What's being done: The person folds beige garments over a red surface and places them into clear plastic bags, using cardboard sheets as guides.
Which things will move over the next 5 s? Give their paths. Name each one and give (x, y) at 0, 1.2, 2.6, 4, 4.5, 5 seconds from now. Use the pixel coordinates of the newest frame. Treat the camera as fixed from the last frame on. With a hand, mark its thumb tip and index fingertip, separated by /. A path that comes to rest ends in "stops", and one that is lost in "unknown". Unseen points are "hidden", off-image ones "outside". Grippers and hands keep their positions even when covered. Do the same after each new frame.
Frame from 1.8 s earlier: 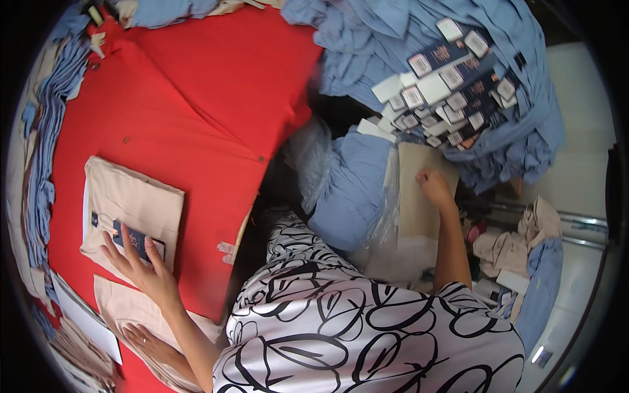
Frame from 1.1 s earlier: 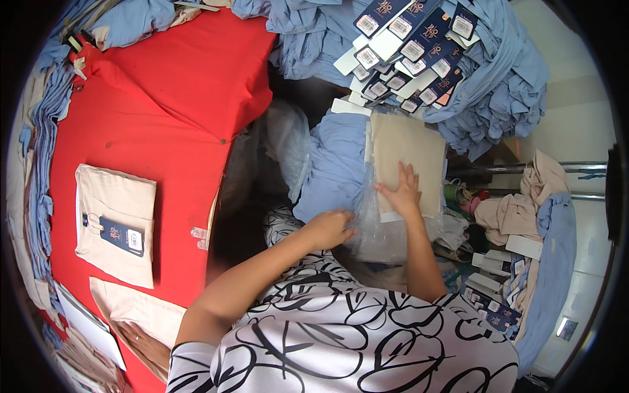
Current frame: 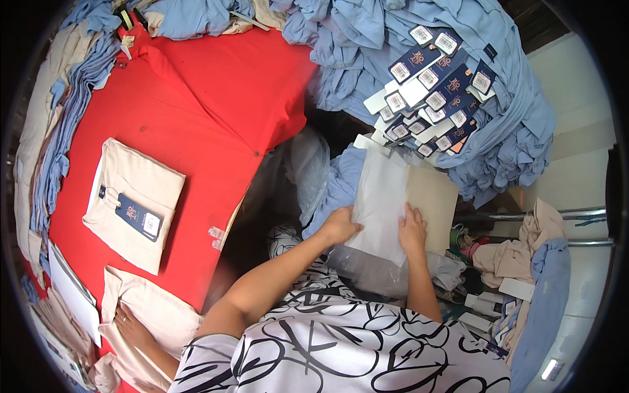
tan cardboard sheet with white back: (380, 204) (126, 123) (104, 198) (35, 212) hidden (110, 127)
clear plastic bag: (378, 214) (129, 127) (103, 198) (21, 191) hidden (117, 109)
clear plastic bag with white sheet: hidden (181, 88) (207, 74) stops
left hand: (356, 223)/(355, 205) (135, 148)/(130, 147) (120, 185)/(104, 181) (39, 233)/(57, 209) (63, 183)/(66, 182) (60, 164)/(68, 162)
right hand: (399, 220)/(407, 204) (232, 96)/(238, 81) (160, 190)/(144, 190) unknown

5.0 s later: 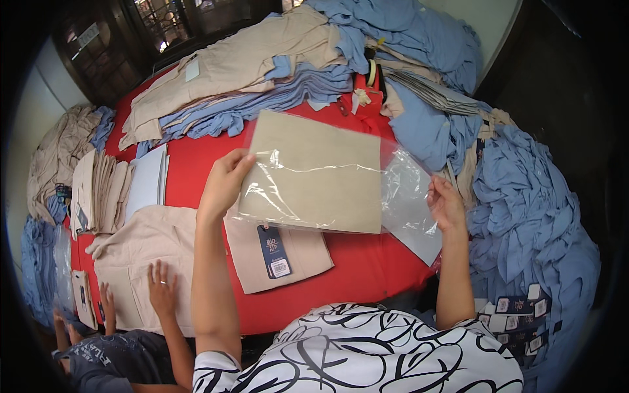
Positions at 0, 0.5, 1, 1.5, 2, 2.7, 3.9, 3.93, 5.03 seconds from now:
tan cardboard sheet with white back: (313, 174) (387, 189) (414, 221) stops
clear plastic bag: (334, 177) (303, 132) (297, 230) (307, 246) (398, 258) (356, 343) (290, 306) stops
left hand: (252, 156)/(257, 156) (252, 9)/(246, 15) (256, 258)/(202, 184) (303, 208)/(319, 189) (333, 339)/(347, 306) (308, 327)/(319, 329) (231, 260)/(239, 267) (231, 259)/(239, 266) (230, 273)/(240, 281)
right hand: (438, 180)/(434, 178) (414, 162)/(410, 157) (351, 166)/(323, 149) (385, 200)/(342, 188) (454, 287)/(460, 268) (432, 303)/(429, 298) (330, 256)/(330, 253) (329, 256)/(330, 252) (327, 266)/(325, 267)

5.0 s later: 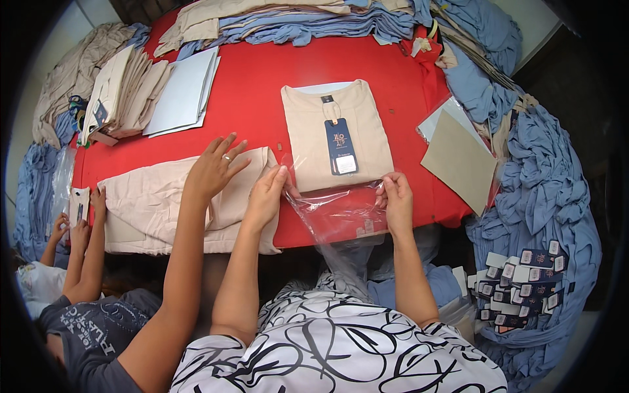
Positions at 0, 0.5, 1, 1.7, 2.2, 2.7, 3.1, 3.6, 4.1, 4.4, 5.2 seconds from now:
folded beige shirt with navy tag: (336, 137) (336, 137) (336, 137) (336, 137) (333, 142) (341, 89) (340, 89) (344, 97) (330, 89) (345, 59) (332, 88)
clear plastic bag: (339, 218) (340, 212) (341, 203) (341, 171) (331, 147) (339, 93) (340, 93) (343, 100) (341, 105) (355, 74) (338, 106)
left hand: (283, 169)/(289, 183) (287, 154)/(289, 165) (296, 153)/(293, 160) (293, 124)/(287, 127) (305, 74)/(298, 77) (413, 115)/(407, 112) (420, 125)/(401, 112) (405, 145)/(403, 135) (365, 115)/(353, 100) (357, 100)/(344, 85) (327, 160)/(333, 146)
right hand: (386, 178)/(382, 180) (391, 173)/(390, 169) (393, 161)/(392, 159) (369, 118)/(370, 115) (368, 82)/(368, 85) (408, 140)/(399, 130) (400, 140)/(400, 137) (396, 143)/(388, 138) (371, 128)/(367, 124) (376, 111)/(368, 102) (296, 86)/(296, 65)

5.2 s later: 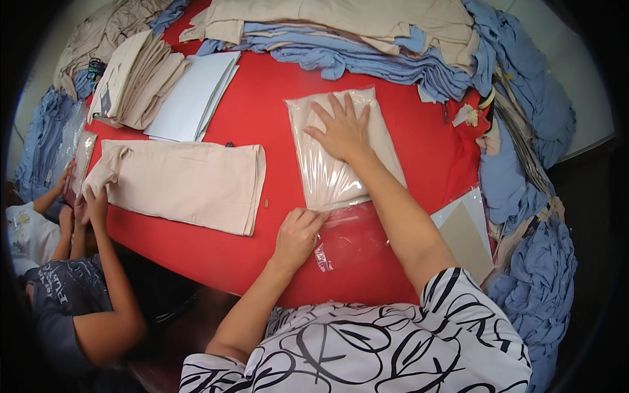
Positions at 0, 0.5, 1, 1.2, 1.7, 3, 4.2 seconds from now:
left hand: (314, 226)/(325, 214) (311, 233)/(326, 212) (304, 234)/(323, 219) (303, 232)/(324, 220) (308, 238)/(327, 231) (305, 238)/(326, 220) (302, 227)/(317, 220)
right hand: (307, 130)/(316, 103) (358, 178)/(365, 160) (390, 253)/(386, 244) (390, 267)/(388, 258) (378, 264)/(380, 259) (324, 150)/(337, 116) (393, 224)/(391, 220)

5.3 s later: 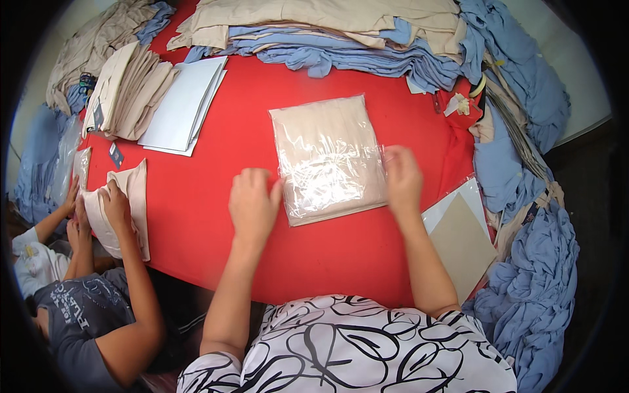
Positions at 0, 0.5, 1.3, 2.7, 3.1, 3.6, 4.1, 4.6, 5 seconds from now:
folded beige shirt with navy tag: (328, 160) (328, 160) (315, 160) (154, 27) (159, 34) stops
tan cardboard sheet with white back: (462, 246) (462, 246) (462, 246) (462, 246) (460, 245) (418, 244) (380, 221) (370, 238) (370, 238)
clear plastic bag: (328, 160) (328, 160) (319, 157) (155, 27) (159, 34) stops
clear plastic bag with white sheet: (460, 195) (460, 195) (460, 195) (460, 195) (460, 195) (460, 195) (452, 234) (517, 222) (407, 108)
left hand: (281, 186)/(272, 178) (307, 199)/(300, 170) (278, 208)/(269, 185) (144, 28)/(128, 39) (348, 203)/(352, 199) (403, 206)/(401, 178) (346, 174)/(349, 162) (434, 186)/(416, 140) (345, 113)/(343, 97)
right hand: (383, 156)/(381, 155) (354, 184)/(361, 158) (416, 151)/(384, 142) (352, 230)/(347, 218) (430, 249)/(432, 240) (430, 264)/(447, 252) (470, 272)/(473, 267) (549, 260)/(555, 257) (472, 191)/(468, 176)

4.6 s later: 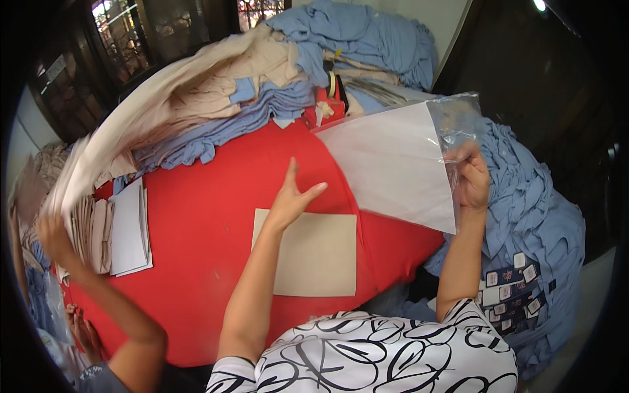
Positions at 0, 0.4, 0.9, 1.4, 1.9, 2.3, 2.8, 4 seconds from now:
tan cardboard sheet with white back: (307, 253) (307, 253) (327, 232) (334, 237) stops
clear plastic bag with white sheet: (403, 162) (275, 145) (231, 217) (243, 234) (244, 242) (246, 242) (244, 241) (235, 227)
left hand: (323, 187)/(296, 163) (227, 179)/(225, 168) (200, 249)/(198, 240) (209, 263)/(205, 256) (213, 262)/(211, 259) (213, 265)/(211, 264) (210, 266)/(210, 263) (243, 215)/(224, 201)
right hand: (458, 163)/(461, 157) (364, 168)/(358, 158) (333, 202)/(331, 180) (297, 193)/(295, 191) (278, 198)/(282, 189) (273, 190)/(278, 182) (266, 180)/(268, 176) (285, 220)/(274, 217)

